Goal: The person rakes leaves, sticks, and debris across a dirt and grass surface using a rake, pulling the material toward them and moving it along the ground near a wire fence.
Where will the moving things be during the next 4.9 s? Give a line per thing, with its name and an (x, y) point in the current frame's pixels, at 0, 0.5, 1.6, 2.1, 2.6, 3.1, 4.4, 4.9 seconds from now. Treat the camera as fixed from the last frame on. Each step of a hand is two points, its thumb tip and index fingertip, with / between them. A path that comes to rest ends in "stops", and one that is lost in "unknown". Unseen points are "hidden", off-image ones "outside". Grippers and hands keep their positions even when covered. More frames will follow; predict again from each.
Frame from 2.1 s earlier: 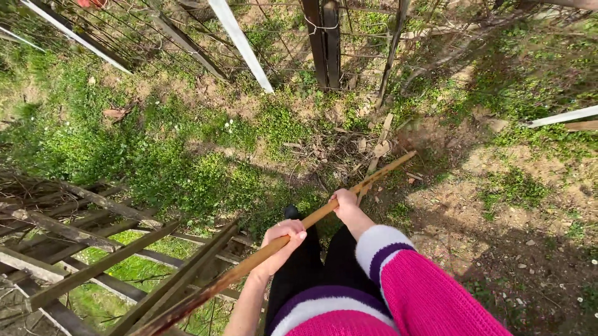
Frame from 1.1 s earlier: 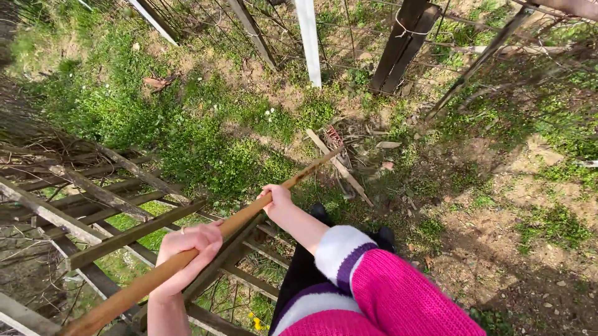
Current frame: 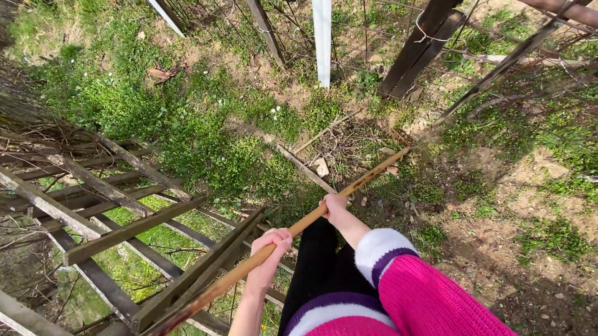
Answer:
wooden-handled rake: (310, 217) (262, 218) (282, 219) (307, 215) (295, 204) (232, 172) (218, 166) (188, 175)
pile of dry twigs and debris: (338, 149) (329, 145) (322, 138) stops
left hand: (291, 240)/(285, 252) (236, 244)/(229, 255) (252, 221)/(247, 241) (331, 208)/(322, 218) (302, 193)/(291, 205) (207, 155)/(199, 168) (193, 154)/(191, 166) (150, 169)/(145, 179)
right hand: (325, 201)/(329, 196) (282, 198)/(287, 194) (314, 199)/(318, 199) (350, 197)/(351, 198) (334, 193)/(341, 194) (268, 170)/(277, 171) (249, 151)/(257, 149) (221, 163)/(238, 162)

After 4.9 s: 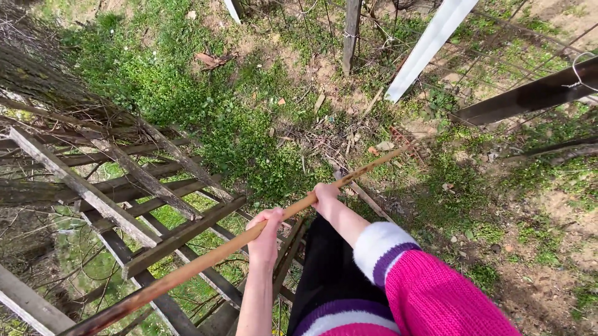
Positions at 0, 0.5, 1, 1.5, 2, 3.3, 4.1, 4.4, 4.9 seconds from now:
wooden-handled rake: (293, 208) (244, 209) (295, 219) (292, 231) (234, 204) (271, 150) (245, 121) (209, 99) (176, 88)
pile of dry twigs and debris: (329, 145) (317, 140) (312, 135) (312, 135) (287, 127) (292, 112) (292, 112) (292, 112) (269, 93)
left hand: (281, 211)/(279, 225) (234, 220)/(232, 241) (283, 215)/(273, 230) (289, 229)/(276, 240) (217, 207)/(205, 223) (277, 130)/(271, 140) (251, 96)/(239, 103) (193, 73)/(182, 81) (145, 60)/(135, 67)
right hand: (313, 189)/(327, 188) (258, 183)/(264, 180) (332, 206)/(335, 207) (326, 223)/(336, 224) (263, 189)/(273, 182) (324, 140)/(329, 140) (295, 126)/(306, 129) (248, 109)/(259, 114) (211, 101)/(217, 98)

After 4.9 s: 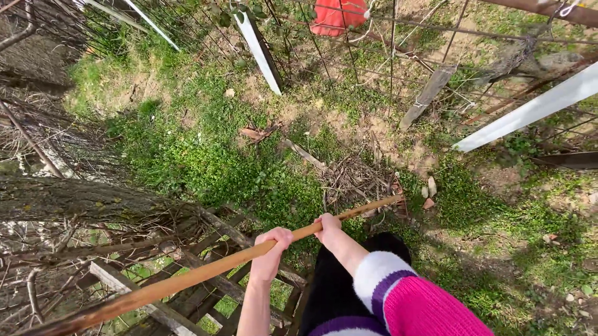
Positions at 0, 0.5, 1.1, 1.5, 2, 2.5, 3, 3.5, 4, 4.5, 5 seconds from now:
wooden-handled rake: (299, 233) (291, 218) (367, 214) (376, 218) (320, 202) (216, 183) (279, 185) (324, 211) (287, 211) (185, 192) (160, 206)
weathered wooden slat: hidden hidden hidden hidden hidden hidden hidden hidden hidden (291, 164) (315, 171)
pile of dry twigs and debris: (355, 182) (354, 175) (358, 172) (358, 172) (358, 172) (310, 162) (322, 163) (322, 163) (322, 163) (260, 151) (213, 148)
left hand: (291, 237)/(283, 250) (287, 231)/(278, 241) (407, 212)/(396, 222) (420, 212)/(408, 222) (326, 200)/(313, 210) (203, 182)/(187, 192) (270, 183)/(257, 188) (353, 208)/(339, 210) (281, 212)/(268, 215) (168, 202)/(153, 211) (97, 229)/(102, 245)
right hand: (319, 223)/(322, 217) (310, 203)/(315, 200) (403, 193)/(407, 193) (404, 195)/(407, 196) (344, 191)/(352, 194) (238, 173)/(249, 175) (306, 176)/(315, 179) (373, 198)/(374, 201) (309, 206)/(322, 206) (206, 174)/(212, 173) (193, 180)/(199, 179)

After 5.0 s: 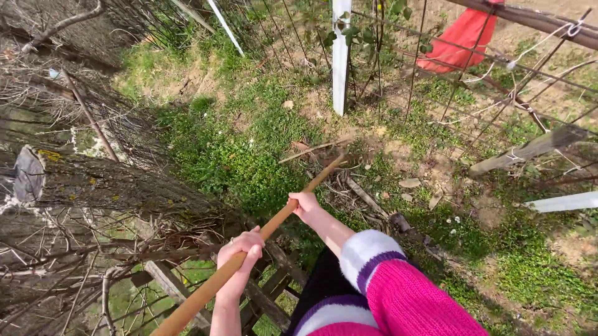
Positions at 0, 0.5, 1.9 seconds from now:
wooden-handled rake: (276, 222) (311, 245) hidden
pile of dry twigs and debris: (329, 173) (341, 192) hidden
left hand: (260, 246)/(258, 261) (340, 299)/(332, 305) unknown
right hand: (287, 196)/(292, 195) (298, 222)/(301, 219) outside

